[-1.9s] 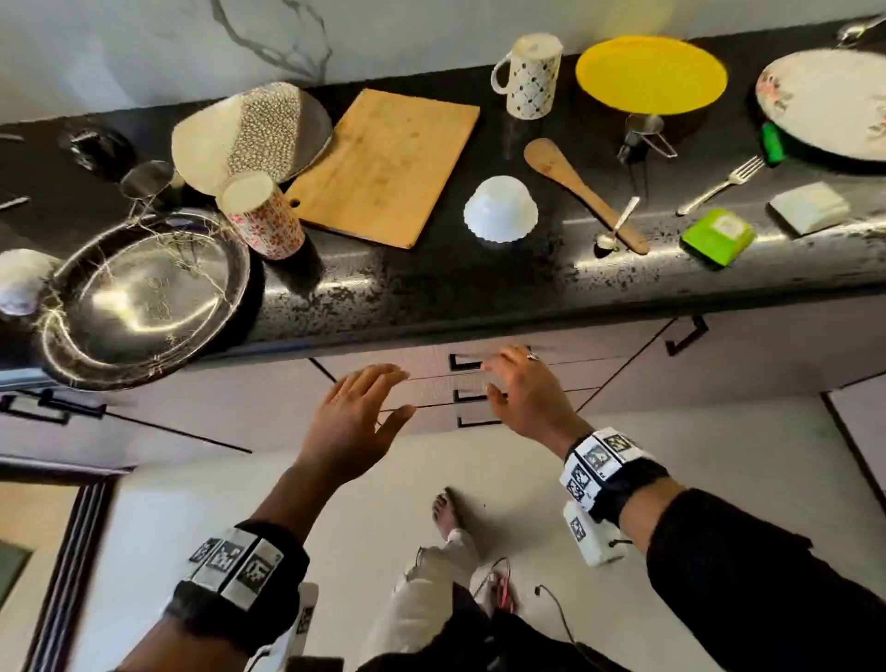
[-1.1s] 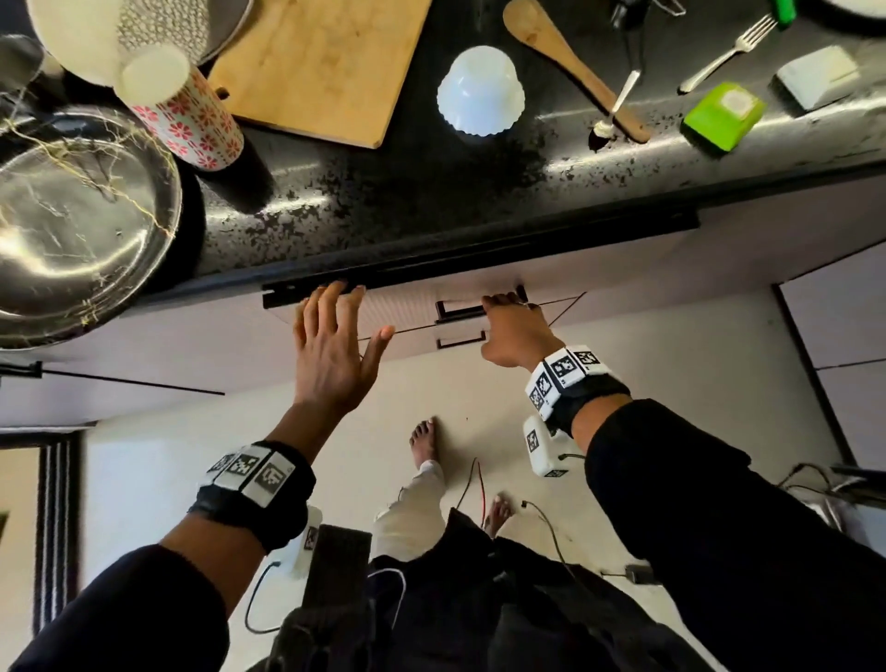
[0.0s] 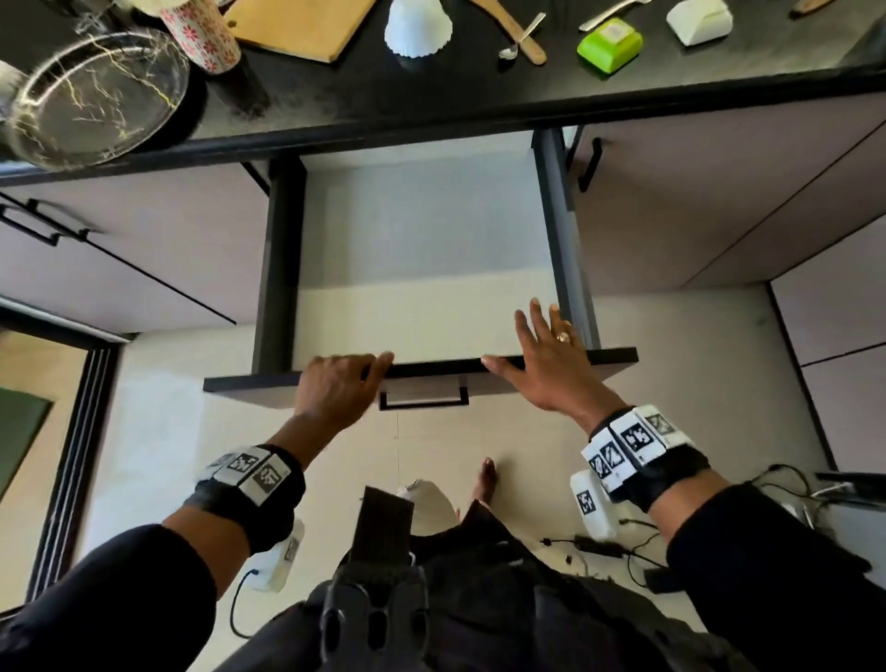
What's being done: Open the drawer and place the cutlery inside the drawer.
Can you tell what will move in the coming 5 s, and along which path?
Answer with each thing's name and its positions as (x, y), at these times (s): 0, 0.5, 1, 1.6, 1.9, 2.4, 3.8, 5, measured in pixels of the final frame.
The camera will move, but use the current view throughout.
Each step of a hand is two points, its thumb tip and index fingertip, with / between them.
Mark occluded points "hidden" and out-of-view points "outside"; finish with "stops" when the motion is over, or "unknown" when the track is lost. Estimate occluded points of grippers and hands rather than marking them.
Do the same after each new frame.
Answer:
kitchen drawer with black handle: (422, 298) (421, 309) (440, 286) stops
steel fork: (609, 12) (609, 12) (609, 12) (609, 12) (609, 12) (619, 1) (303, 282) (313, 368)
small steel spoon: (522, 37) (522, 37) (522, 37) (522, 37) (529, 28) (532, 26) (227, 309) (228, 356)
left hand: (384, 350)/(363, 385) (433, 400)/(418, 405) (449, 396)/(426, 400) (522, 65)/(509, 54) (535, 29)/(513, 18) (537, 30)/(531, 28) (228, 293)/(210, 301) (236, 347)/(221, 352)
right hand: (488, 357)/(520, 310) (500, 410)/(523, 359) (505, 401)/(528, 347) (593, 50)/(595, 35) (640, 9)/(632, 3) (612, 18)/(600, 14) (323, 280)/(319, 277) (304, 358)/(307, 339)

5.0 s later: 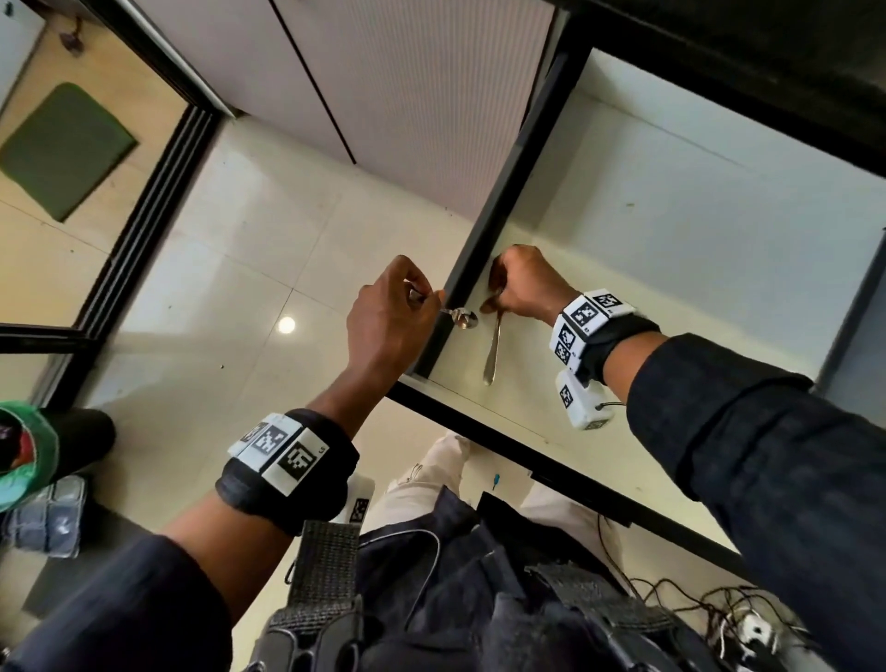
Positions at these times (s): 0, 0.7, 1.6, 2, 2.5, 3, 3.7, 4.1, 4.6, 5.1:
steel fork: (494, 339) (470, 341) (478, 328) (478, 328) (478, 328) (478, 328) (478, 328) hidden hidden hidden
small steel spoon: (446, 310) (446, 309) (497, 275) (513, 352) (482, 370) (484, 369) (525, 371) hidden hidden hidden
left hand: (445, 290)/(425, 286) (445, 291)/(424, 288) (488, 260)/(475, 253) (470, 346)/(469, 312) (466, 339)/(466, 338) (474, 348)/(465, 331) (652, 231)/(654, 208) outside outside outside
right hand: (484, 316)/(495, 292) (485, 329)/(484, 301) (508, 282)/(510, 288) (518, 329)/(531, 340) (485, 352)/(495, 355) (483, 354)/(507, 328) (653, 268)/(681, 272) outside outside outside

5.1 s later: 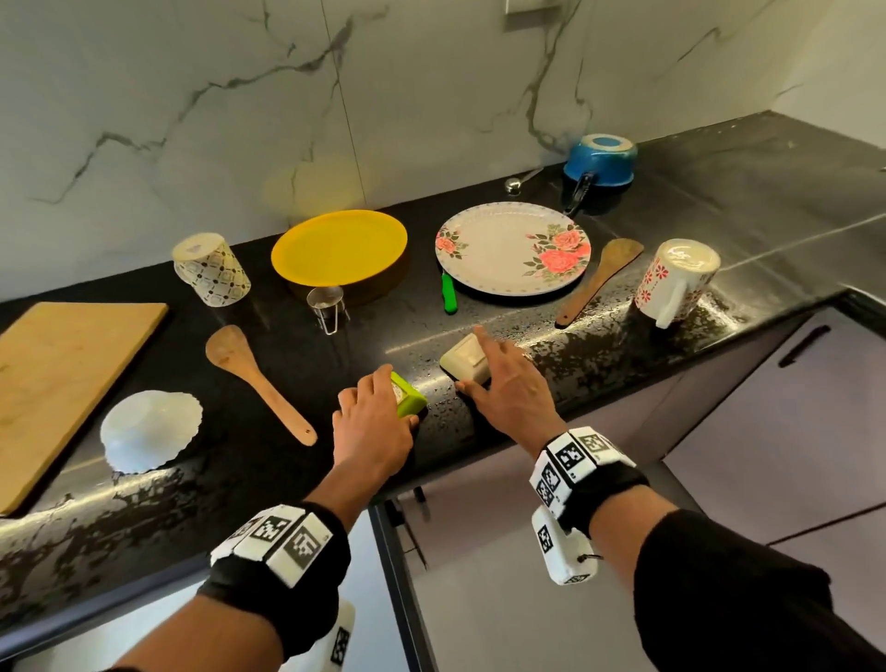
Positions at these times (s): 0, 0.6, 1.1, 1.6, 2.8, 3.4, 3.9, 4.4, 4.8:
green square bowl: (403, 396) (274, 670) (287, 627) (281, 630) (294, 562) (280, 565) stops
white square bowl: (467, 360) (332, 623) (345, 592) (348, 602) (342, 540) (341, 532) (344, 528) (340, 534) (340, 534)
left hand: (419, 415)/(389, 364) outside/(263, 644) (282, 661)/(267, 589) (284, 671)/(221, 594) (302, 636)/(287, 555) (281, 643)/(273, 559) (280, 639)/(268, 550) (291, 467)/(287, 439) (381, 474)/(355, 419)
right hand: (460, 381)/(482, 326) (310, 670)/(327, 593) (319, 627)/(352, 562) (318, 650)/(355, 579) (312, 635)/(343, 543) (306, 614)/(334, 532) (317, 615)/(328, 526) (337, 469)/(340, 459) (476, 385)/(490, 360)

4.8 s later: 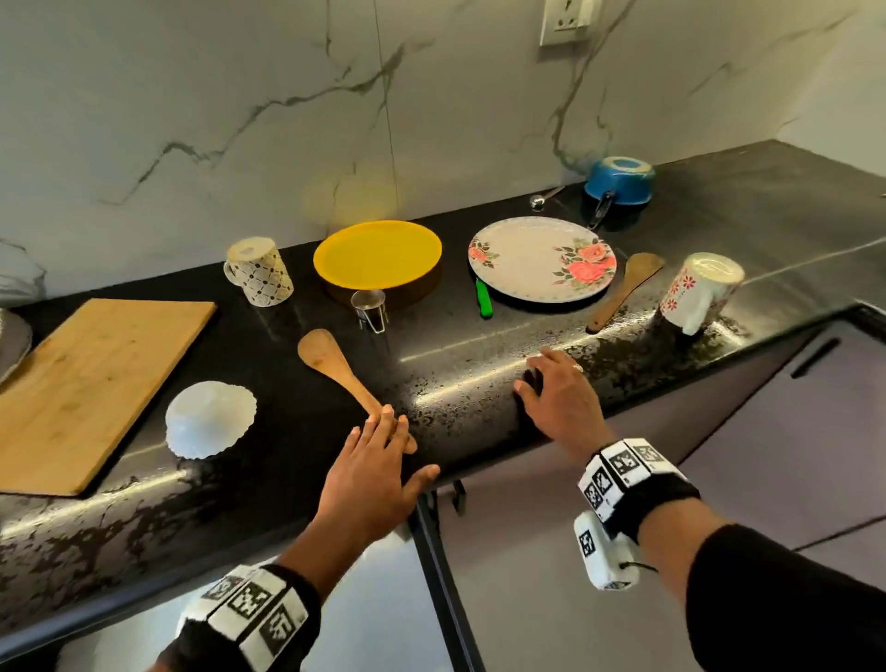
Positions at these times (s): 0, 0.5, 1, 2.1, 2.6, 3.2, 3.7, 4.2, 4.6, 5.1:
light wooden spatula: (353, 385) (370, 377) (345, 388) (215, 619) outside outside outside outside outside outside
dark wooden spatula: (624, 290) (614, 299) (606, 330) (351, 605) outside outside outside outside outside outside
left hand: (435, 462)/(405, 413) (443, 422)/(428, 409) (372, 436)/(359, 442) outside outside outside outside outside outside outside
right hand: (519, 383)/(530, 361) (563, 350)/(585, 338) (601, 367)/(626, 353) outside outside outside outside outside outside outside

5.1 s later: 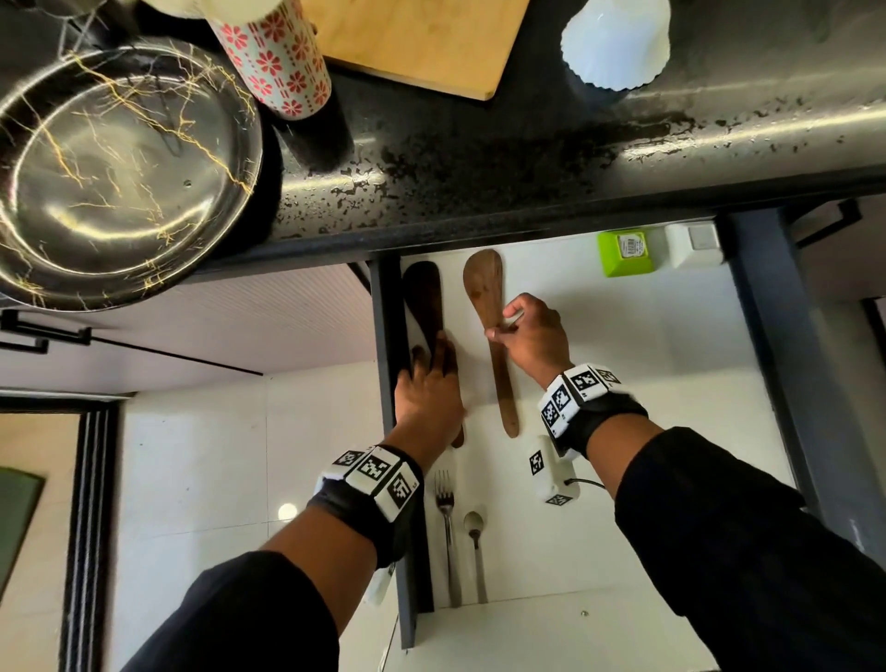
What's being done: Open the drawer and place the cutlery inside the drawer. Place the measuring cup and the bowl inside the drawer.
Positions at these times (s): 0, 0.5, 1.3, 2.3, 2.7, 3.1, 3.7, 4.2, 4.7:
light wooden spatula: (494, 339) (493, 342) (526, 341) stops
dark wooden spatula: (435, 339) (437, 339) (481, 343) stops
left hand: (462, 413)/(449, 346) (465, 409)/(452, 338) (578, 393)/(562, 319) outside outside outside outside outside outside
right hand: (487, 334)/(506, 321) (486, 335)/(503, 328) (636, 342)/(648, 347) outside outside outside outside outside outside

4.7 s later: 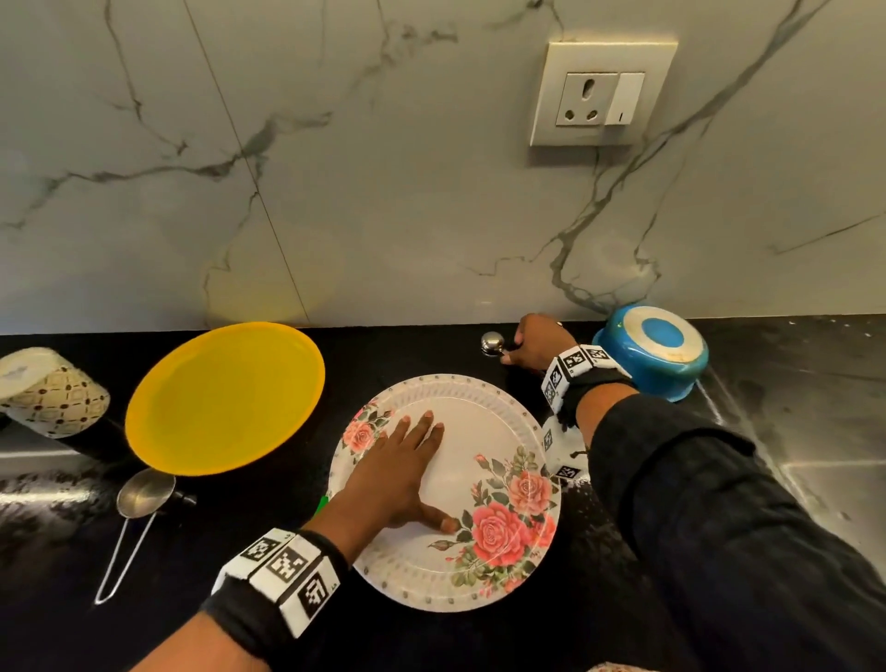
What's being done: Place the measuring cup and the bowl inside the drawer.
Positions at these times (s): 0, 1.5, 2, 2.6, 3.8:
steel measuring spoon: (501, 346) (234, 428) (167, 488) outside outside
steel measuring cup with wire handle: (144, 496) (142, 495) (92, 535) outside outside
left hand: (454, 526)/(440, 420) (170, 494)/(113, 486) (44, 575)/(69, 570) unknown
right hand: (503, 360)/(519, 344) (246, 427)/(259, 444) (153, 517)/(153, 533) outside outside

